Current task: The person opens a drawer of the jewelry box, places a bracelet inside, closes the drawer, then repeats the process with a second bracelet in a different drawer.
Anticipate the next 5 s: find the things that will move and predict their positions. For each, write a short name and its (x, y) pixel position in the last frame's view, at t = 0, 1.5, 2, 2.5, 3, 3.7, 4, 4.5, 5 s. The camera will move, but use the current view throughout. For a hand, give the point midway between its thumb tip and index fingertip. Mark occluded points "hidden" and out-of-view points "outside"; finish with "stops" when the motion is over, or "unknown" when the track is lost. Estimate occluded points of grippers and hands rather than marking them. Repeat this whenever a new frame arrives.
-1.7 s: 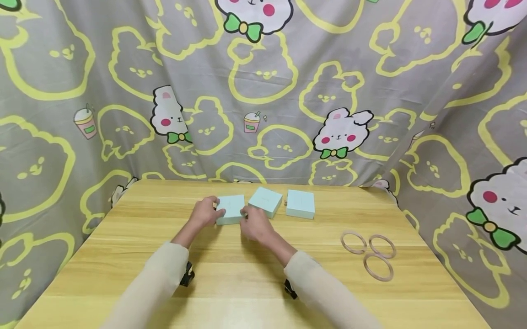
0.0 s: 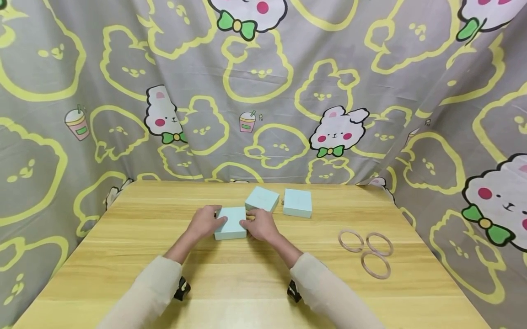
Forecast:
light blue jewelry box: (231, 223) (263, 233) stops
left hand: (222, 213) (254, 223) (259, 224) stops
right hand: (243, 218) (275, 232) (276, 232) (275, 232) (276, 232) (276, 231) (276, 230) (282, 234) (283, 236)

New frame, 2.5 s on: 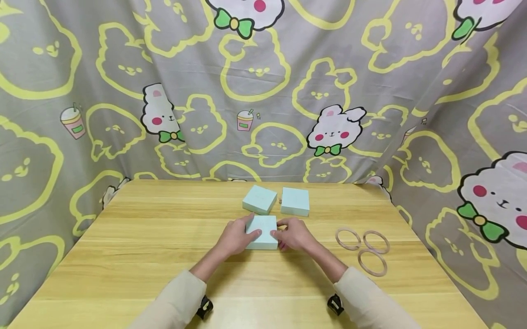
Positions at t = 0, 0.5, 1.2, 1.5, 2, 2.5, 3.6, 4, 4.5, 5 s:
right hand: (273, 230) (273, 230) (273, 230) (274, 228) (280, 232) (281, 234) (285, 234) (288, 234) (293, 234) (300, 233)

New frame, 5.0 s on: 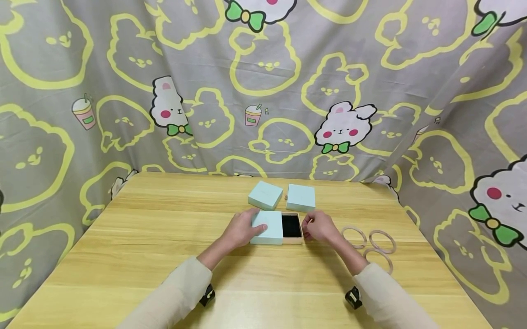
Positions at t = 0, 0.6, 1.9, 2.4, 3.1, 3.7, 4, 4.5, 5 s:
pink bangle bracelet: (354, 238) (354, 238) (354, 238) (354, 238) (354, 238) (353, 236) (351, 237) (348, 233) (344, 231)
right hand: (306, 230) (313, 230) (314, 228) (340, 217) (354, 227) stops

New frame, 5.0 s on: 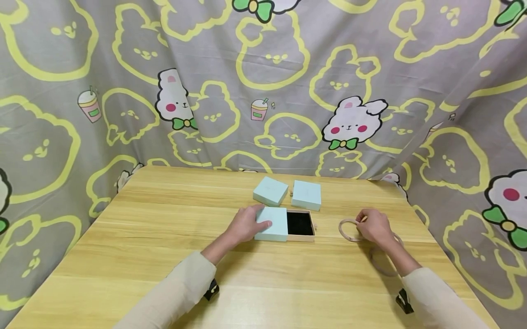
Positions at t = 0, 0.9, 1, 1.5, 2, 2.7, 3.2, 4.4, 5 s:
pink bangle bracelet: (351, 230) (347, 225) (345, 223) (336, 218) (323, 214) (309, 217) (303, 221) (299, 224) (299, 223)
right hand: (361, 226) (356, 220) (356, 218) (347, 213) (335, 211) (320, 211) (312, 215) (306, 218) (304, 218)

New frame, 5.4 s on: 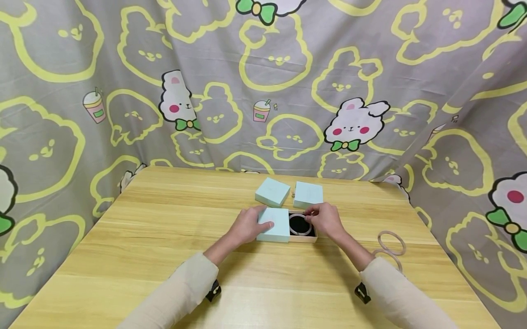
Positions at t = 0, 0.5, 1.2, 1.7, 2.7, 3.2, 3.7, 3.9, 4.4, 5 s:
right hand: (306, 217) (316, 212) (317, 221) (316, 221) (312, 220) (306, 220) (300, 219) (297, 219) (293, 221) (285, 222)

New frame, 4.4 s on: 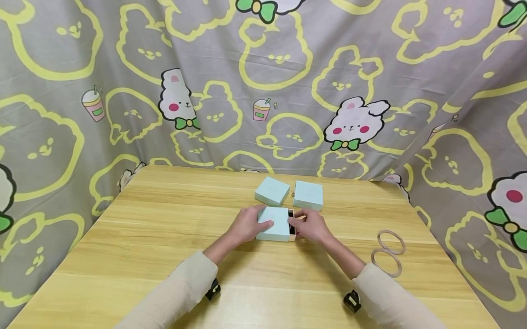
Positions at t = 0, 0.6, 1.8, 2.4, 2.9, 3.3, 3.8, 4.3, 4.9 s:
light blue jewelry box: (273, 224) (273, 224) (273, 223) (259, 217) (231, 216) (214, 222) (203, 224) (199, 223) (199, 223)
left hand: (269, 215) (269, 215) (268, 216) (254, 208) (226, 207) (210, 212) (199, 215) stops
right hand: (292, 220) (285, 221) (285, 221) (274, 223) (242, 223) (226, 227) (216, 229) (212, 233) (211, 233)

